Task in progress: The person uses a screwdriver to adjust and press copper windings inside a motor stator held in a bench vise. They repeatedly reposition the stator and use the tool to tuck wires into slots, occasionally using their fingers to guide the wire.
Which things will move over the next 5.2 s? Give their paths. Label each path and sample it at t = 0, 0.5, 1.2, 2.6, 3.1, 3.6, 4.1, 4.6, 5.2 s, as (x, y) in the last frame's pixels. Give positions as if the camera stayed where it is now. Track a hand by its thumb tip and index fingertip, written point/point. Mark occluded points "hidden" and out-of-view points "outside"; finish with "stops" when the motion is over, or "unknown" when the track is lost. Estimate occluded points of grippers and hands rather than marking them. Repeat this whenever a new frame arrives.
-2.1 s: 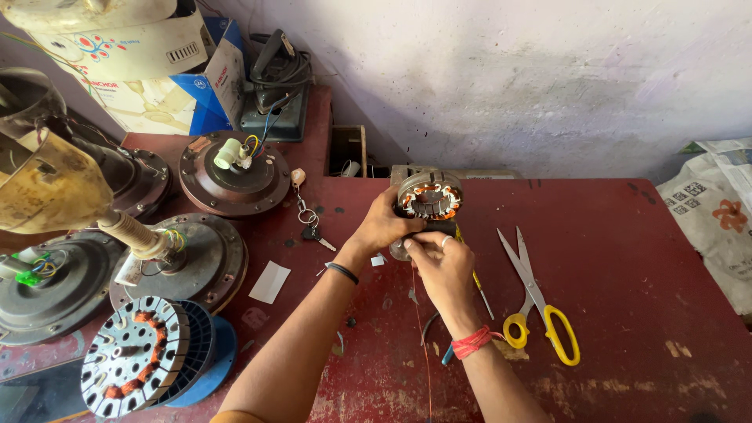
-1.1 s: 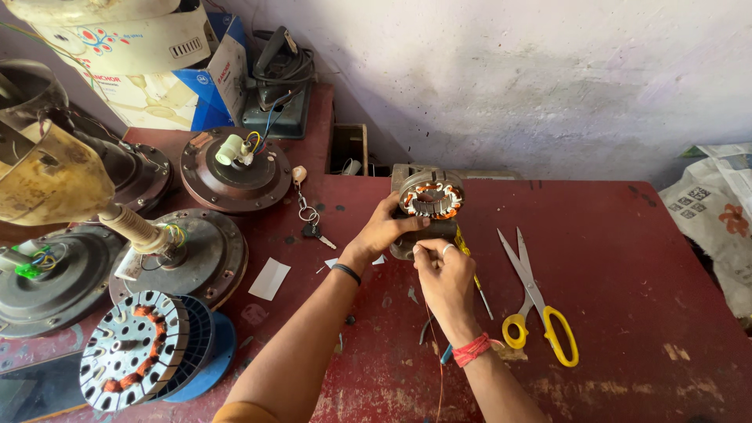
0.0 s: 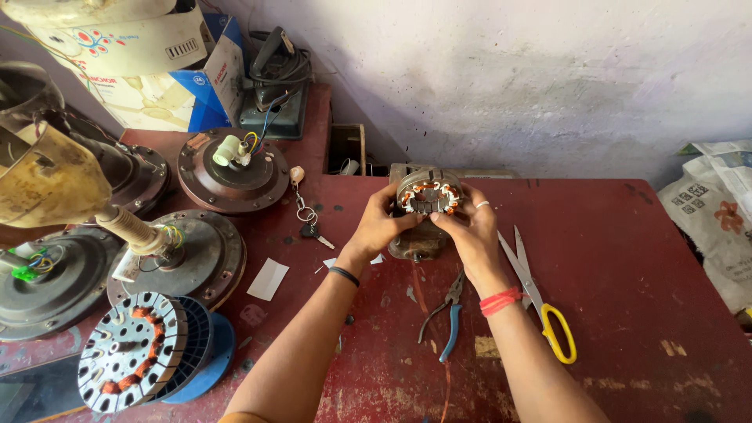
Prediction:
right hand: (435, 218)/(453, 184) (431, 217)/(441, 190) (436, 216)/(457, 189) outside (432, 226)/(461, 170) (432, 221)/(442, 187) (432, 215)/(445, 189) (433, 217)/(445, 194) (444, 222)/(463, 204)

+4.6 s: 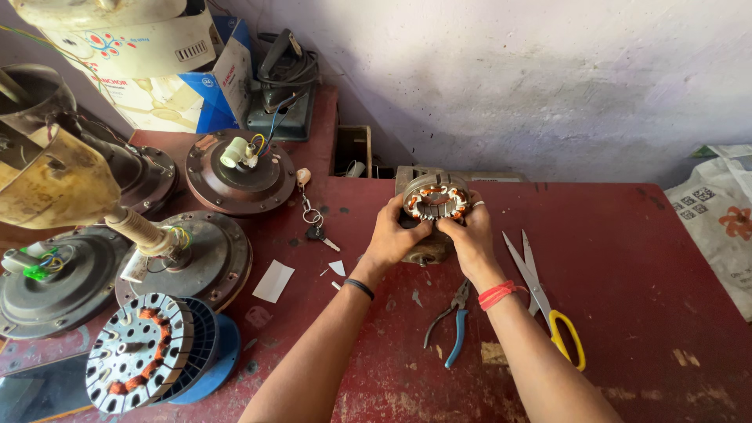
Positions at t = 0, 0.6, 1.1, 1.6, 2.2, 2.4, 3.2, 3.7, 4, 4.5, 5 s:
thin copper wire: hidden hidden (424, 276) (469, 332) (489, 329) (455, 362) (429, 340) (434, 331) (434, 327) (437, 320) (429, 321)
left hand: (429, 226)/(424, 202) (429, 224)/(428, 198) (428, 222)/(426, 199) (431, 223)/(430, 200) (432, 222)/(431, 200) (433, 223)/(430, 200) (432, 223)/(427, 201) (434, 224)/(431, 203) (435, 224)/(430, 202) (417, 219)/(425, 204) (400, 219)/(426, 199)
right hand: (440, 220)/(452, 197) (451, 225)/(470, 208) (425, 246)/(425, 249) (487, 300)/(471, 301) (450, 264)/(447, 234) (427, 248)/(425, 236) (435, 202)/(444, 198) (452, 231)/(458, 226) (460, 221)/(453, 225) (435, 222)/(435, 220) (425, 220)/(428, 215)

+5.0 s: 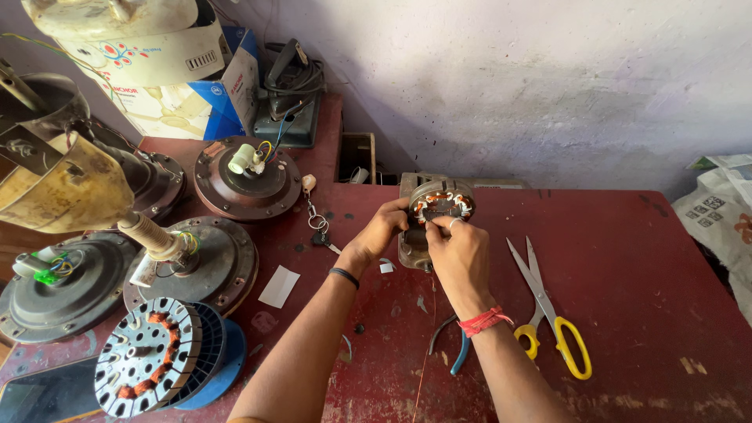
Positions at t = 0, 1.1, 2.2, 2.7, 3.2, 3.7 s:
thin copper wire: (434, 327) (432, 327) (430, 342) (431, 328) stops
left hand: (404, 225)/(430, 205) (412, 227)/(425, 213) (437, 234)/(431, 205) stops
right hand: (429, 226)/(432, 221) (425, 246)/(431, 235) (417, 266)/(418, 256) (435, 238)/(472, 182) (442, 231)/(456, 193) (443, 229)/(457, 201)

